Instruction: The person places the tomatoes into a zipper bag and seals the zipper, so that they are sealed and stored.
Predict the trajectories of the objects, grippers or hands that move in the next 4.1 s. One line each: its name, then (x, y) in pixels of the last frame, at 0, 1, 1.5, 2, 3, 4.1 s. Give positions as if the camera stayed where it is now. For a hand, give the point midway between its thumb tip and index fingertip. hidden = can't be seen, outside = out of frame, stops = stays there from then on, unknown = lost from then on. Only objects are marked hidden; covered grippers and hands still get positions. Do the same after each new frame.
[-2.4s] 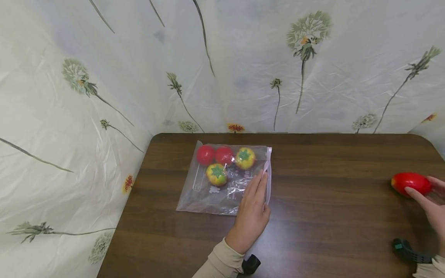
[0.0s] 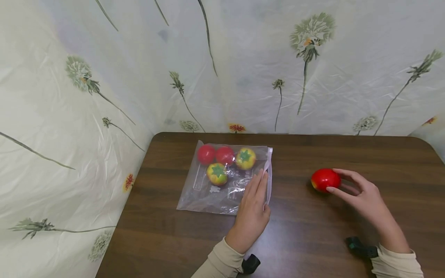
oval red tomato: (325, 180) (290, 179) (277, 178) (266, 176) (255, 178) (248, 178)
right hand: (336, 178) (301, 177) (285, 176) (275, 175) (273, 177) (269, 174)

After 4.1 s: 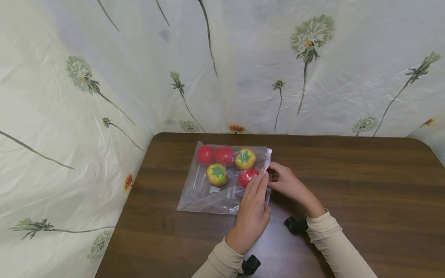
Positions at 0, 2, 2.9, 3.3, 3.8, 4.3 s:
oval red tomato: (248, 178) hidden (229, 178) stops

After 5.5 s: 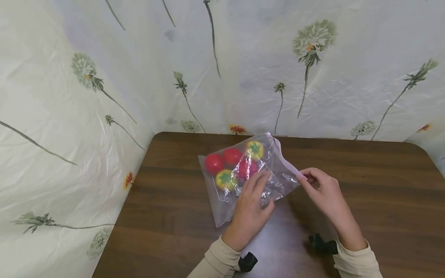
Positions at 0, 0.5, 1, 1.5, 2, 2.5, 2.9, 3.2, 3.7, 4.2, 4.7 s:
oval red tomato: (247, 168) (254, 163) (256, 168) (259, 169) (260, 173) (265, 183) (269, 194) (273, 200) (275, 205) (279, 208) (280, 209)
clear zipper bag with pink seal: (248, 176) (255, 170) (265, 174) (267, 176) (269, 177) (269, 183) (271, 189) (271, 192) (270, 198) (273, 199) (274, 201)
left hand: (277, 183) (256, 163) (255, 125) (266, 117) (269, 116) (258, 123) (248, 131) (239, 139) (239, 147) (238, 147) (242, 148)
right hand: (303, 176) (312, 159) (316, 160) (317, 162) (322, 160) (325, 157) (328, 156) (327, 155) (322, 157) (326, 157) (331, 158)

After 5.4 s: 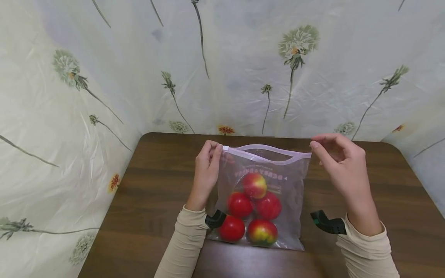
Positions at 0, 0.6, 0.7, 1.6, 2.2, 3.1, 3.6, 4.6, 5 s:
right hand: (317, 143) (272, 132) (263, 132) (235, 151) (238, 150) (241, 153) (241, 154) (253, 154) (261, 155)

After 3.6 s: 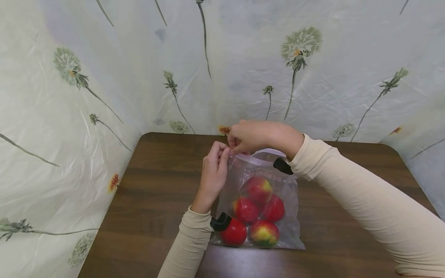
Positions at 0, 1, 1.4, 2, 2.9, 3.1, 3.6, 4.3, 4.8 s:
left hand: (238, 150) (231, 147) (227, 146) (224, 146) (221, 145) stops
right hand: (244, 154) (255, 155) (263, 155) (275, 157) (289, 160) (292, 160) (301, 161) (310, 162) (311, 158)

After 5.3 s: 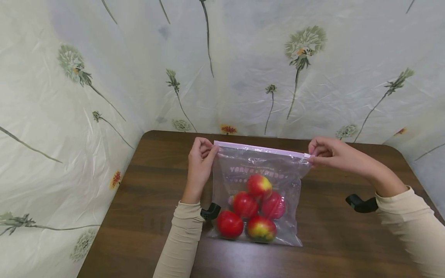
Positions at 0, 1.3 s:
left hand: (225, 146) (235, 153)
right hand: (314, 158) (303, 161)

